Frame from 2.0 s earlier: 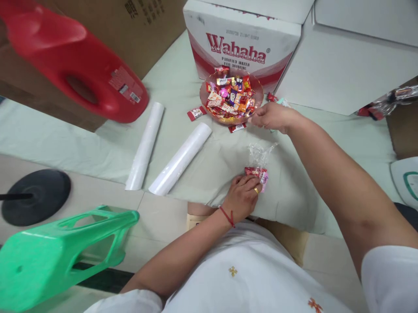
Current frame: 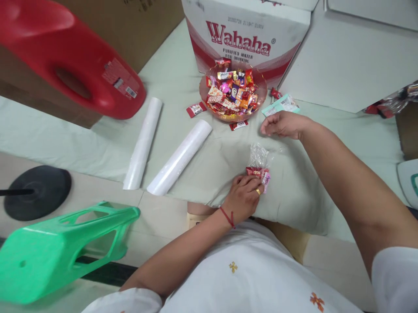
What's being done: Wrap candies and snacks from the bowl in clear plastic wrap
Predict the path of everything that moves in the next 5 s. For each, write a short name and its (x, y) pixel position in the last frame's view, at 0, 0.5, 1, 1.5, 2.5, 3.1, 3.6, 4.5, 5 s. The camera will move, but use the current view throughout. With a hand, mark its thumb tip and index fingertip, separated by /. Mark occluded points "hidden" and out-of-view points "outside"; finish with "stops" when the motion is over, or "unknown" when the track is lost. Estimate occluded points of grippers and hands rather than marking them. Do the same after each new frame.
plastic-wrapped candy bundle: (259, 175) (259, 174) (259, 174) (260, 174) (260, 176) (260, 178) (259, 180) (261, 174) (253, 190)
left hand: (258, 192)/(265, 190) (259, 193)/(266, 190) (259, 192)/(266, 190) (258, 192)/(266, 190) (260, 192)/(266, 189) (254, 193)/(266, 194) (246, 193)/(259, 190) (253, 179)/(258, 180) (252, 180)/(248, 182)
right hand: (259, 136)/(263, 132) (250, 150)/(260, 151) (252, 143)/(257, 143) (273, 161)/(271, 162) (259, 158)/(262, 152) (266, 193)/(258, 192) (264, 194)/(254, 191) (267, 187)/(258, 180) (260, 190)/(253, 180)

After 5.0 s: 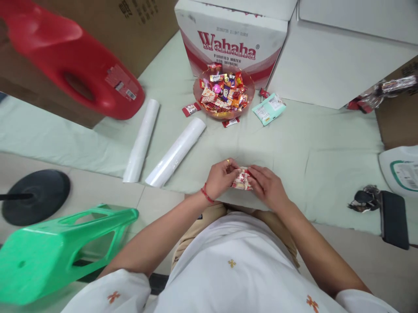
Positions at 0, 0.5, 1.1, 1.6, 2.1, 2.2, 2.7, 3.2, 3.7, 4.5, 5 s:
plastic-wrapped candy bundle: (243, 179) (248, 183) (250, 183) (248, 188) (251, 186) (253, 186) (335, 182) hidden hidden hidden hidden
thick plastic wrap roll: (176, 153) (176, 153) (176, 153) (176, 153) (176, 153) (176, 153) (176, 153) (176, 153) (176, 153) (176, 152) (226, 183)
left hand: (242, 170)/(239, 173) (245, 172)/(240, 174) (253, 177)/(250, 178) (251, 176)/(248, 186) (251, 181)/(248, 184) (252, 181)/(249, 187) (229, 180)/(232, 181) (229, 181)/(234, 179) (209, 148)/(215, 148) (182, 161)/(172, 155) (228, 196)/(222, 193)
right hand: (249, 179)/(243, 170) (277, 167)/(268, 169) (255, 179)/(248, 176) (257, 179)/(252, 179) (261, 183)/(254, 179) (260, 187)/(254, 184) (326, 186)/(339, 196) unknown

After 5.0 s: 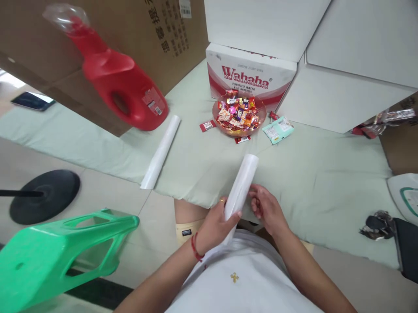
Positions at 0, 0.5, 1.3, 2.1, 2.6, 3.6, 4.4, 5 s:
thick plastic wrap roll: (238, 197) (242, 194) (244, 189) (257, 216) (249, 209) (245, 205) (238, 205) (237, 202)
clear plastic wrap sheet: hidden hidden hidden (276, 227) (280, 208) (291, 208) stops
left hand: (240, 210)/(232, 206) (235, 208)/(231, 200) (239, 198)/(240, 198) (260, 190)/(264, 200) (248, 196)/(247, 191) (257, 191)/(244, 182) (240, 188)/(233, 179) (238, 186)/(232, 174)
right hand: (259, 188)/(249, 189) (265, 177)/(257, 190) (259, 181)/(254, 191) (275, 191)/(273, 202) (306, 189)/(303, 195) (338, 199)/(334, 205) (346, 204)/(346, 209) (359, 210)/(356, 215)

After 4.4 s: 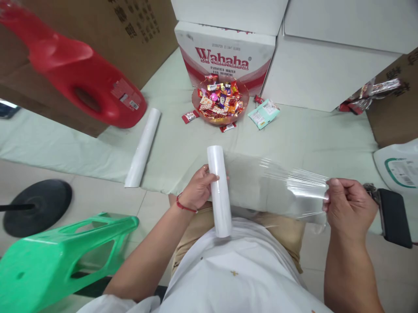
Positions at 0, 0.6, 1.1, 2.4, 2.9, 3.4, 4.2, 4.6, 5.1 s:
thick plastic wrap roll: (219, 191) (215, 188) (208, 184) (200, 191) (185, 181) (167, 160) (185, 160) stops
clear plastic wrap sheet: (278, 190) (280, 190) (270, 196) (261, 190) (250, 180) (281, 189) (306, 182) (319, 226) (294, 221)
left hand: (223, 176)/(218, 168) (221, 173)/(216, 163) (210, 153)/(220, 165) (213, 172)/(213, 185) (206, 142)/(191, 156) (189, 135)/(173, 135) (247, 159)/(244, 159) (291, 154)/(307, 164) (281, 151)/(307, 191)
right hand: (328, 179)/(329, 185) (341, 184)/(339, 190) (330, 207)/(324, 203) (263, 173)/(255, 169) (263, 165)/(264, 173) (305, 164)/(303, 170) (332, 161)/(323, 170) (371, 203)/(354, 234) (299, 206)/(275, 230)

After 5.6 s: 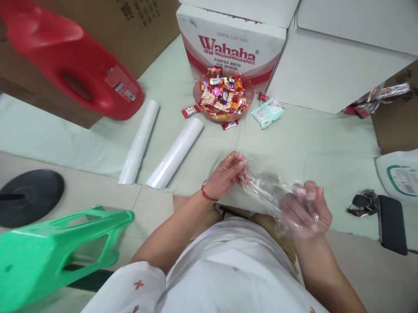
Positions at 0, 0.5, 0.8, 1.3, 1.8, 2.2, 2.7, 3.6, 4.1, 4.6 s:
clear plastic wrap sheet: (274, 196) (259, 176) (256, 183) (260, 158) (262, 150) (259, 151) (258, 159) (278, 177) (278, 182) (279, 193)
white bowl of snacks: hidden hidden hidden (173, 54) (173, 54) (173, 54) (173, 54) (173, 54) (169, 61) (166, 66)
left hand: (248, 164)/(242, 164) (219, 160)/(216, 163) (209, 162)/(210, 165) (231, 142)/(231, 144) (230, 144)/(231, 142) (229, 144)/(229, 141) (229, 147)/(231, 148) (192, 118)/(193, 132) unknown
right hand: (316, 188)/(311, 200) (305, 161)/(302, 167) (300, 174)/(295, 183) (292, 136)/(291, 140) (289, 156)/(288, 157) (274, 161)/(279, 151) (253, 180)/(248, 180) (255, 200)/(249, 197) stops

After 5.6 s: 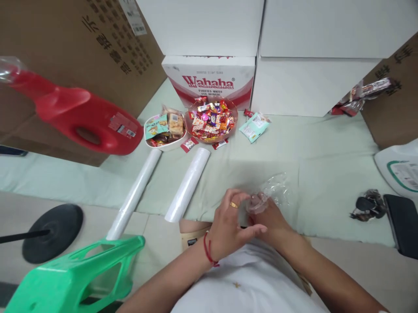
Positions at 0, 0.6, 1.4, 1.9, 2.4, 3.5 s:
clear plastic wrap sheet: (268, 194) (246, 188) (247, 197) (255, 202) (256, 201) (246, 200)
left hand: (266, 227)/(253, 200) (219, 180)/(220, 187) (208, 194)/(211, 201) (250, 211)/(241, 195) (236, 192)/(239, 194) (226, 192)/(223, 192)
right hand: (249, 213)/(245, 212) (256, 219)/(246, 216) (269, 172)/(273, 176) (264, 175)/(267, 182) (267, 175)/(272, 181) (238, 179)/(234, 178)

